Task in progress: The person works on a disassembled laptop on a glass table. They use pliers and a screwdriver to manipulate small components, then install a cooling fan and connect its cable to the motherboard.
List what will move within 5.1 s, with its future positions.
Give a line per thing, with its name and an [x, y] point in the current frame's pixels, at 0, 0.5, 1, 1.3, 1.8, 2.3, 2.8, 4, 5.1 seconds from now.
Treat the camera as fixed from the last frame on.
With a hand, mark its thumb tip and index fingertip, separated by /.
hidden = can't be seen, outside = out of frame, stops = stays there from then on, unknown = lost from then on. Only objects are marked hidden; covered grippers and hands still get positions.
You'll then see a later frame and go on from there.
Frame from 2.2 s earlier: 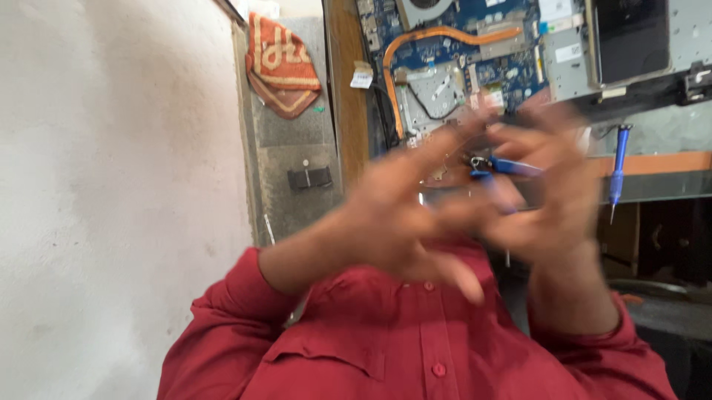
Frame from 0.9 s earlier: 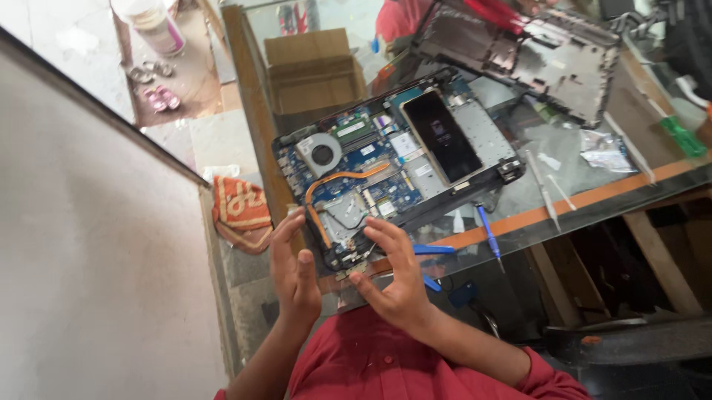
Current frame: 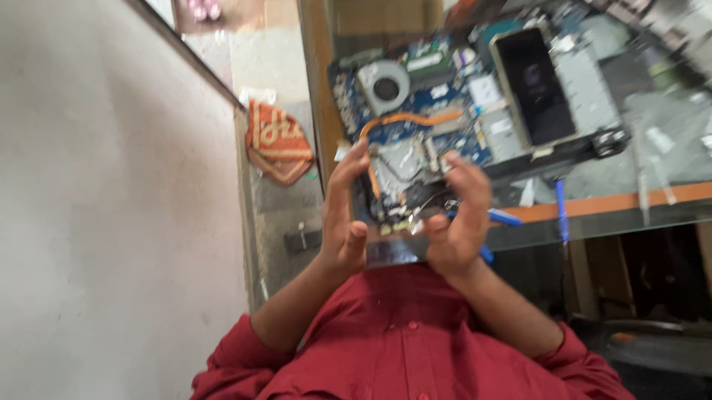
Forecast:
left hand: [358, 227]/[362, 159] [348, 229]/[347, 147] [305, 251]/[321, 156] [314, 257]/[281, 177] [308, 253]/[271, 174] [447, 250]/[403, 160] [357, 237]/[337, 150] [343, 196]/[346, 164] [392, 218]/[383, 196]
right hand: [436, 217]/[457, 169] [470, 216]/[505, 167] [469, 237]/[517, 188] [473, 236]/[515, 178] [446, 231]/[476, 172] [565, 273]/[641, 231] [427, 222]/[458, 168] [423, 222]/[451, 186] [441, 210]/[437, 201]

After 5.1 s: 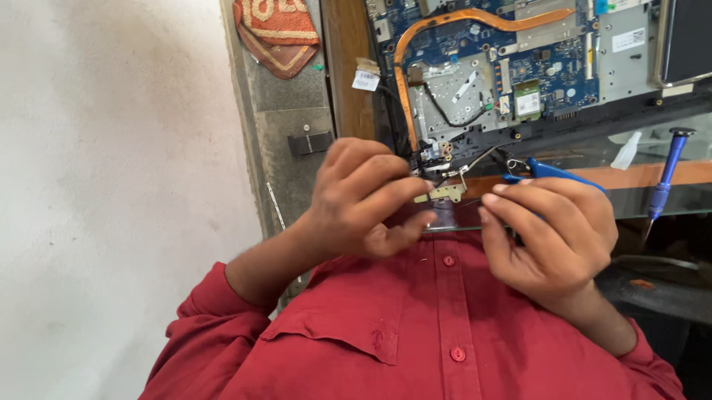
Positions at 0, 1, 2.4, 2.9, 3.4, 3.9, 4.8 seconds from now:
black cable with white barcode tag: [388, 100] [401, 91] [444, 58] [472, 59] [473, 61] [468, 56] [490, 129]
left hand: [427, 210]/[419, 184] [403, 167]/[415, 156] [419, 150]/[419, 133] [447, 139]/[444, 119] [448, 136]/[445, 114] [455, 144]/[432, 121] [448, 141]/[450, 128]
right hand: [494, 200]/[493, 194] [488, 188]/[491, 182] [499, 150]/[503, 128] [498, 95]/[513, 83] [518, 99]/[520, 83] [477, 134]/[446, 88] [508, 151]/[490, 131]

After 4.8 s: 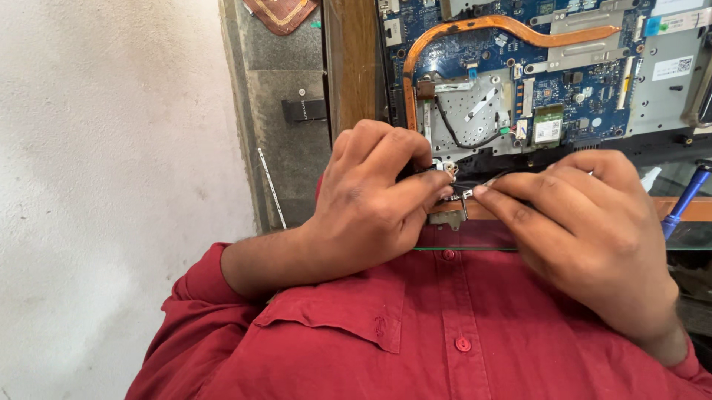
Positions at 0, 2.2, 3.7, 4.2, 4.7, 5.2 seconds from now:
silver laptop cooling fan: hidden [488, 29] [563, 176] [558, 196] [547, 192] [536, 196]
black cable with white barcode tag: [484, 180] [534, 229] [534, 229] hidden hidden hidden
black power jack cable with green band: [457, 142] [457, 142] [454, 148] [453, 160] [462, 158] [465, 157]
left hand: [440, 190]/[442, 180] [488, 81]/outside [445, 129]/[435, 122] [407, 208]/[410, 191] [414, 197]/[418, 191] [412, 196]/[420, 192]
right hand: [499, 212]/[483, 192] [503, 251]/[515, 244] [523, 191]/[593, 164] [520, 210]/[582, 181] [512, 206]/[566, 176] [504, 211]/[553, 180]

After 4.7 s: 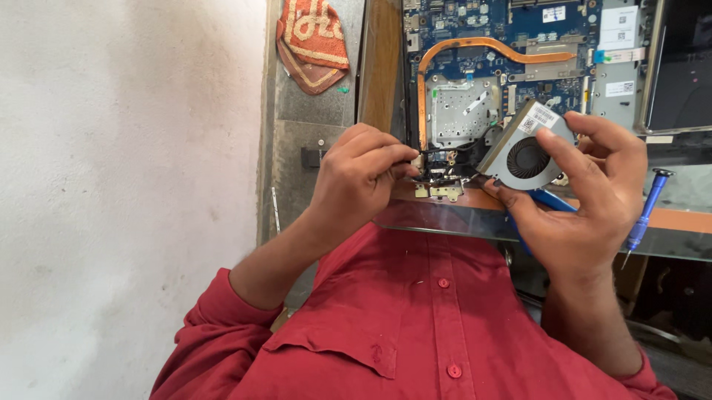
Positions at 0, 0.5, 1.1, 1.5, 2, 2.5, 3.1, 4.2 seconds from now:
silver laptop cooling fan: [525, 153] [516, 157] [497, 160] [505, 158] [520, 162] [518, 167] [560, 81] [566, 79]
black power jack cable with green band: [454, 149] [456, 148] [444, 151] [448, 145] [465, 142] [468, 142] [463, 144] [413, 142]
left hand: [406, 165]/[410, 153] [404, 164]/[411, 157] [412, 169]/[416, 157] [415, 153]/[393, 127] [423, 154]/[404, 117] [428, 153]/[407, 114] [420, 158]/[412, 131] [402, 151]/[397, 114]
right hand: [496, 180]/[540, 133] [489, 184]/[529, 137] [469, 193]/[506, 141] [474, 187]/[511, 137] [497, 189]/[533, 143] [496, 193]/[530, 150] [532, 124]/[553, 86] [433, 151]/[443, 140]

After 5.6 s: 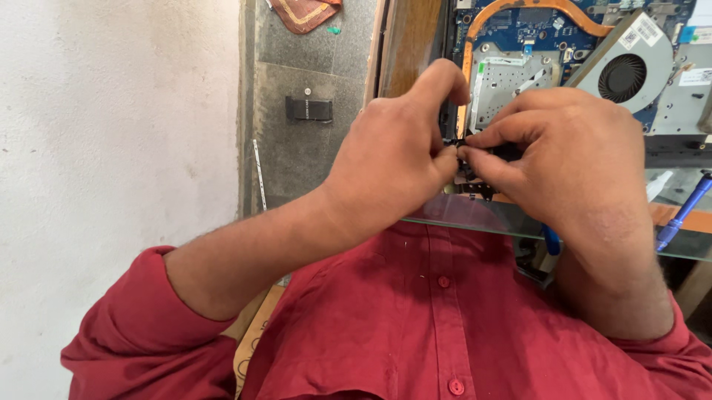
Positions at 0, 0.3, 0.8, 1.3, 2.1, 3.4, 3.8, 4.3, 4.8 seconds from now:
silver laptop cooling fan: [622, 72] [622, 72] [622, 72] [622, 72] [622, 72] [532, 98] [467, 97] [460, 114] [483, 108]
black power jack cable with green band: [461, 142] [469, 143] [461, 144] [464, 143] [475, 148] [481, 148] [456, 153] [453, 156] [479, 151]
left hand: [449, 149]/[454, 95] [451, 153]/[429, 132] [452, 156]/[427, 149] [444, 157]/[426, 154] [449, 160]/[420, 150] [470, 174]/[463, 160] [445, 165]/[440, 153] [430, 155]/[431, 145] [442, 80]/[493, 50]
right hand: [473, 152]/[484, 136] [480, 150]/[487, 130] [481, 148]/[484, 139] [489, 153]/[480, 144] [538, 155]/[518, 141] [508, 147]/[573, 30] [467, 148]/[472, 31] [507, 119]/[484, 39] [536, 133]/[561, 88]

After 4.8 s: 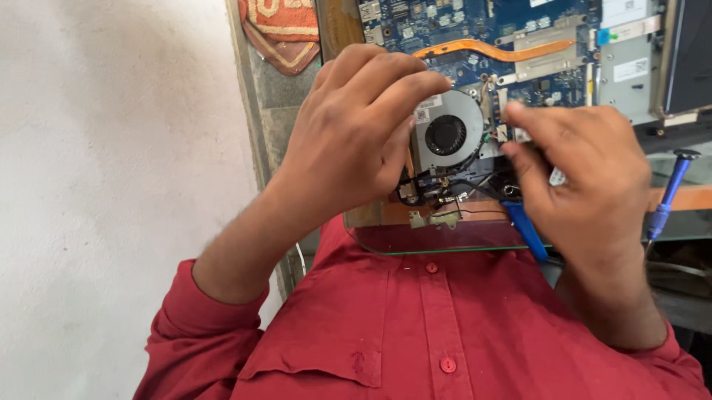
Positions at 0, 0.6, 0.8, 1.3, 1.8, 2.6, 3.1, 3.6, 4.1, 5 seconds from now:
silver laptop cooling fan: [445, 132] [447, 128] [449, 126] [452, 129] [448, 127] [451, 127] [446, 120] [449, 111] [452, 130] [449, 122]
black power jack cable with green band: [456, 170] [456, 170] [456, 170] [456, 170] [465, 158] [473, 144] [472, 140] [475, 140] [473, 144] [467, 146]
left hand: [399, 118]/[433, 86] [421, 158]/[457, 73] [420, 159]/[465, 65] [442, 185]/[477, 80] [456, 175]/[480, 93] [452, 167]/[477, 90] [447, 150]/[478, 92] [450, 159]/[489, 87] [455, 157]/[479, 86] [425, 158]/[473, 78]
right hand: [506, 142]/[513, 100] [474, 150]/[469, 83] [477, 151]/[472, 84] [531, 103]/[523, 38] [487, 139]/[505, 65] [488, 131]/[567, 56] [507, 125]/[621, 18] [507, 118]/[597, 13] [506, 120]/[589, 21] [510, 122]/[569, 44]

